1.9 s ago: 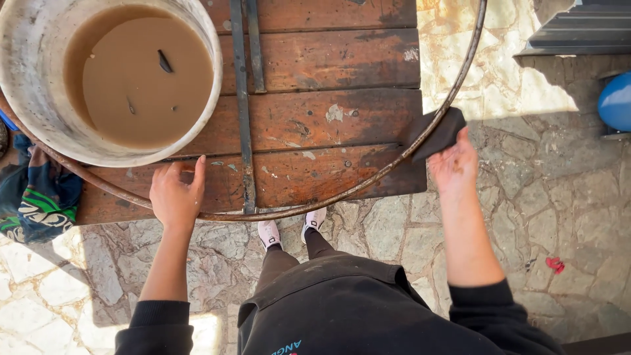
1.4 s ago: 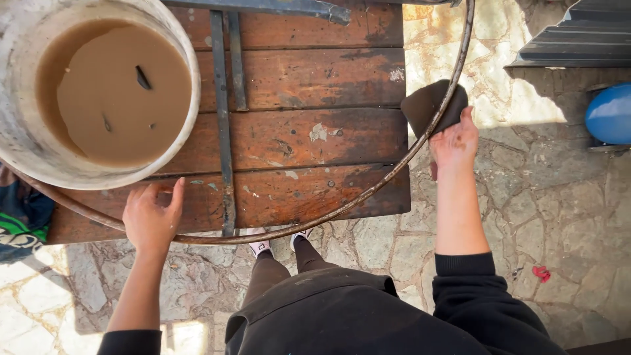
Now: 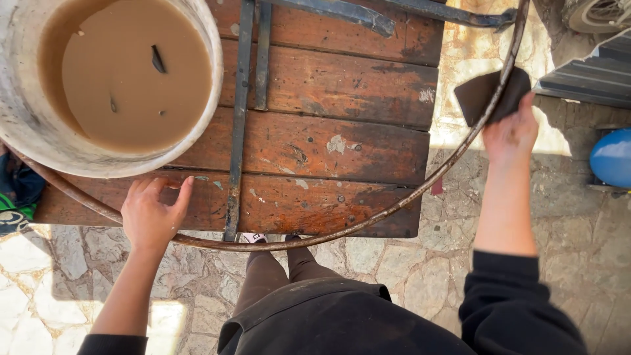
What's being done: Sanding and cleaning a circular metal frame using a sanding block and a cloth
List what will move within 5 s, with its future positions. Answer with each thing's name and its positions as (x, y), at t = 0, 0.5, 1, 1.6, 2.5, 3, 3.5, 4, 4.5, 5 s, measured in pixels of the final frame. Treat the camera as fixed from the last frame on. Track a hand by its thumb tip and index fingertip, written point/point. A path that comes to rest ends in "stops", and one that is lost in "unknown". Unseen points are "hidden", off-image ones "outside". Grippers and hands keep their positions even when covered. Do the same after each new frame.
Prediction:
dark sandpaper sheet: (491, 96) (493, 63) (502, 41) (511, 20) (502, 27) (469, 128) (450, 144) (423, 187) (308, 223) (307, 234)
left hand: (188, 181)/(170, 190) (189, 180)/(172, 188) (186, 183)/(172, 191) (184, 184)/(171, 191) (186, 185)/(173, 194) (186, 185)/(175, 190) (188, 181)/(179, 187) (197, 185)/(186, 190) (201, 197)/(191, 200) (200, 200)/(191, 200)
right hand: (528, 91)/(507, 79) (492, 73)/(499, 58) (495, 59)/(508, 38) (510, 28)/(528, 12) (508, 11)/outside (449, 124)/(473, 106) (462, 130)/(473, 120) (451, 195)/(426, 166) (314, 227)/(320, 222) (305, 244)/(312, 240)

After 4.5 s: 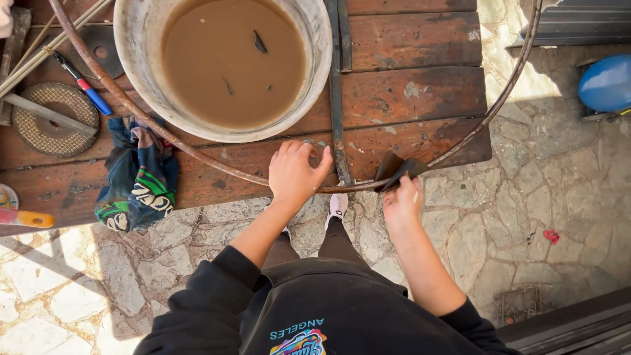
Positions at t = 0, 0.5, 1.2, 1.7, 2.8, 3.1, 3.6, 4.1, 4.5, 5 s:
dark sandpaper sheet: (398, 171) (399, 181) (387, 183) (374, 169) (366, 177) (373, 178) (384, 179) (433, 148) (493, 106) (461, 140)
left hand: (326, 152)/(313, 160) (327, 154)/(314, 159) (329, 158)/(315, 159) (328, 157)/(315, 158) (278, 192)/(266, 168) (277, 194)/(264, 168) (291, 197)/(268, 164) (366, 193)/(363, 171) (394, 190)/(393, 177) (399, 185)/(394, 178)
right hand: (407, 171)/(408, 167) (400, 190)/(404, 185) (399, 188)/(401, 185) (371, 175)/(382, 155) (357, 179)/(365, 163) (393, 164)/(398, 164) (396, 177)/(393, 155) (428, 160)/(430, 136) (488, 117)/(487, 100) (462, 151)/(456, 141)

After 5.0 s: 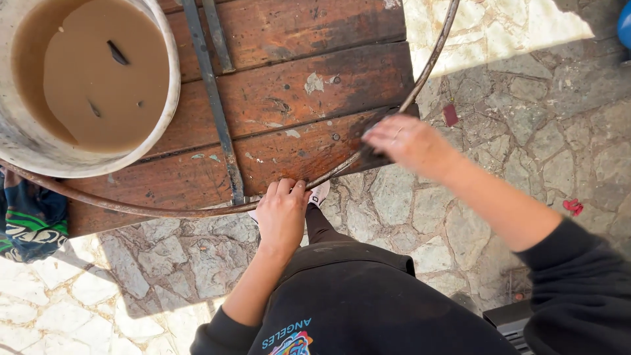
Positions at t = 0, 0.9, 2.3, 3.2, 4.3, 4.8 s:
dark sandpaper sheet: (376, 141) (366, 159) (303, 202) stops
left hand: (307, 196)/(300, 188) (204, 163)/(179, 159) (212, 166)/(187, 167) stops
right hand: (376, 153)/(371, 141) (360, 161)/(358, 155) (281, 206)/(282, 198) stops

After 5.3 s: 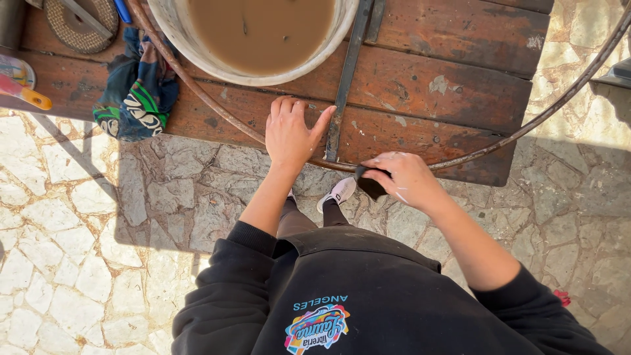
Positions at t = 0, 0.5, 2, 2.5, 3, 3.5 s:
dark sandpaper sheet: (371, 181) (392, 181) (267, 34) stops
blue and green patterned cloth: (137, 91) (137, 91) (128, 94) (195, 170) (356, 162) (372, 157)
left hand: (332, 112)/(305, 110) (333, 114)/(306, 114) (144, 130)/(120, 126) (235, 215)/(232, 205) (288, 170)/(293, 146) (292, 155)/(294, 145)
right hand: (369, 171)/(370, 168) (383, 173)/(385, 169) (219, 56)/(230, 23) (225, 131)/(214, 117) (348, 173)/(354, 150) (332, 152)/(343, 147)

